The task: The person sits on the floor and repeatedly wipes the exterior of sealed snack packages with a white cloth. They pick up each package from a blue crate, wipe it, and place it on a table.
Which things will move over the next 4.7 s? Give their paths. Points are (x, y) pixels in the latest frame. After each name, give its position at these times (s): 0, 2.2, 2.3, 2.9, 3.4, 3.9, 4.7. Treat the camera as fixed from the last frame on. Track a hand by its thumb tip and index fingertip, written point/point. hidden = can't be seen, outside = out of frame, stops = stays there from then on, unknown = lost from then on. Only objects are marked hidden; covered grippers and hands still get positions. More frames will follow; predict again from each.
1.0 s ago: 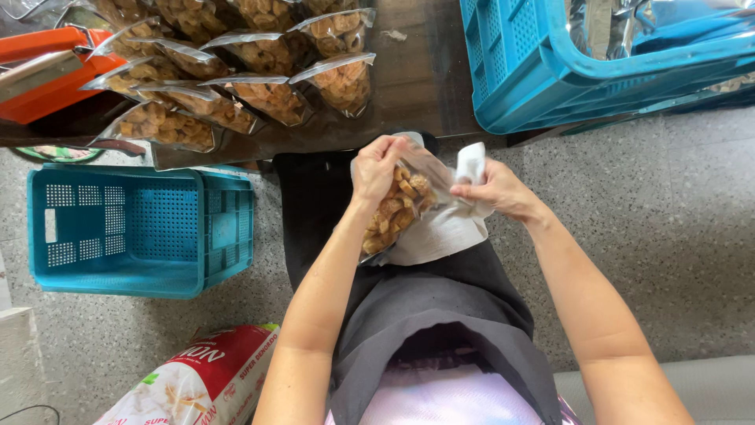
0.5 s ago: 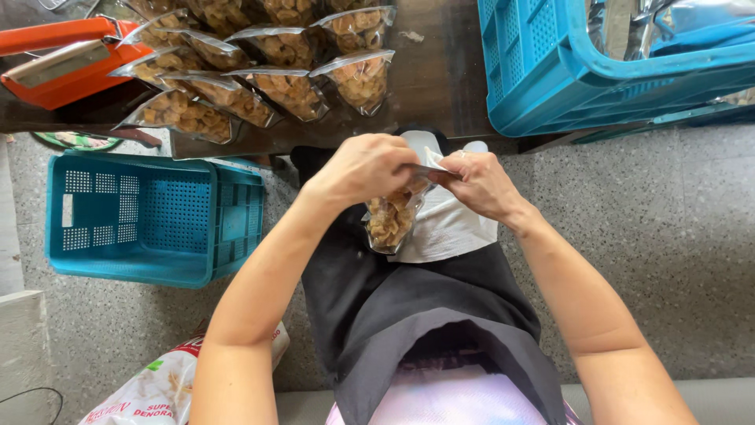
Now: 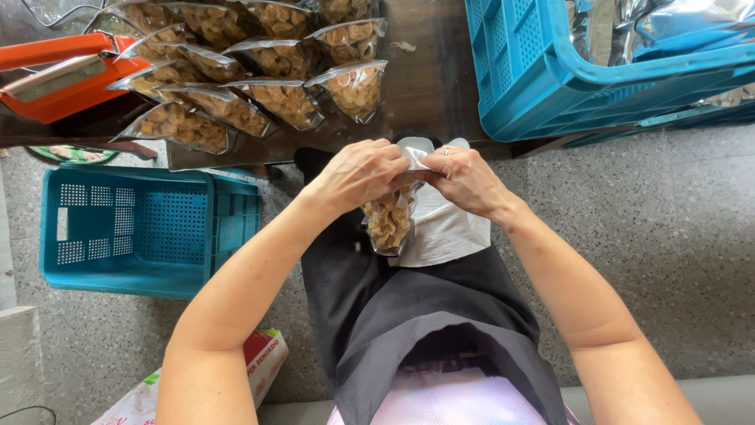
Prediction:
clear and foil snack pouch: (389, 215) outside outside outside outside hidden hidden
clear and foil snack pouch: hidden hidden hidden hidden outside (190, 107) (343, 171)
white wiping cloth: (451, 215) (418, 178) (418, 178) (418, 178) (418, 178) (386, 199) (515, 164)
left hand: (403, 179)/(394, 168) outside outside outside outside (108, 164)/(122, 124) (273, 199)/(290, 180)
right hand: (420, 178)/(422, 170) (553, 26)/outside outside unknown

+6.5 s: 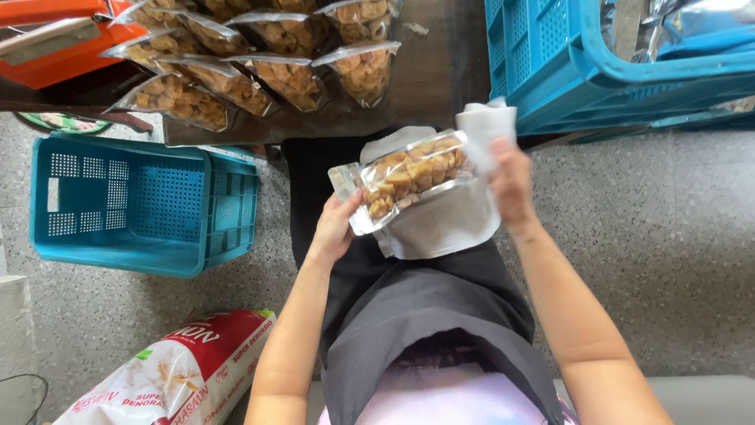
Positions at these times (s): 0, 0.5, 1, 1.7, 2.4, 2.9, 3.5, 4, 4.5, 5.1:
clear and foil snack pouch: (403, 177) (393, 181) (379, 190) (397, 168) (364, 182) (363, 170) (384, 165) (371, 200) (394, 200) (413, 199)
white wiping cloth: (486, 136) (450, 145) (445, 150) (421, 172) (425, 176) (430, 168) (521, 137) (422, 146) (504, 147) (464, 203)
left hand: (357, 192)/(366, 185) (357, 189)/(365, 185) (359, 188)/(368, 184) (362, 215)/(368, 208) (355, 186)/(362, 179) (349, 188)/(355, 181) (349, 193)/(353, 186) (346, 224)/(350, 218) (387, 205)/(393, 200) (438, 155)/(427, 155)
right hand: (488, 152)/(468, 149) (447, 155)/(457, 129) (417, 181)/(409, 157) (391, 209)/(372, 181) (414, 226)/(398, 206) (398, 205)/(396, 181) (576, 132)/(538, 106) (397, 164)/(389, 149) (562, 141)/(521, 128) (461, 194)/(460, 173)

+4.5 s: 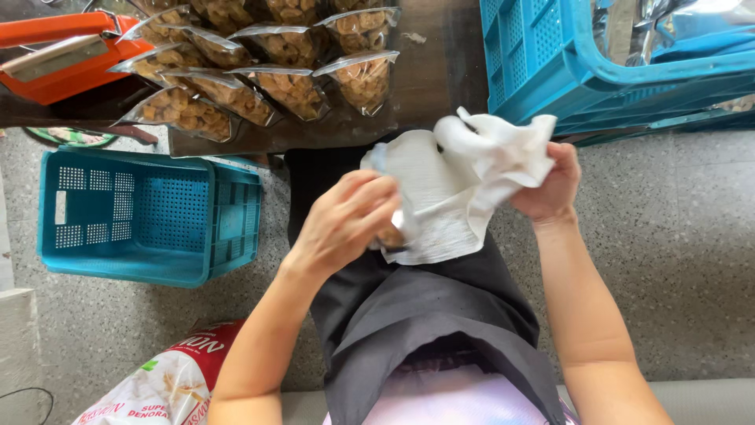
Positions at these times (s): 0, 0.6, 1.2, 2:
clear and foil snack pouch: (388, 207) (409, 204) (404, 203) (394, 218)
white wiping cloth: (498, 151) (462, 205) (487, 185) (443, 176)
left hand: (382, 212)/(387, 206) (431, 161)/(420, 161) (421, 152)/(423, 151) (416, 163)/(416, 158)
right hand: (552, 143)/(511, 131) (455, 198)/(454, 178) (493, 163)/(479, 167) (422, 180)/(422, 175)

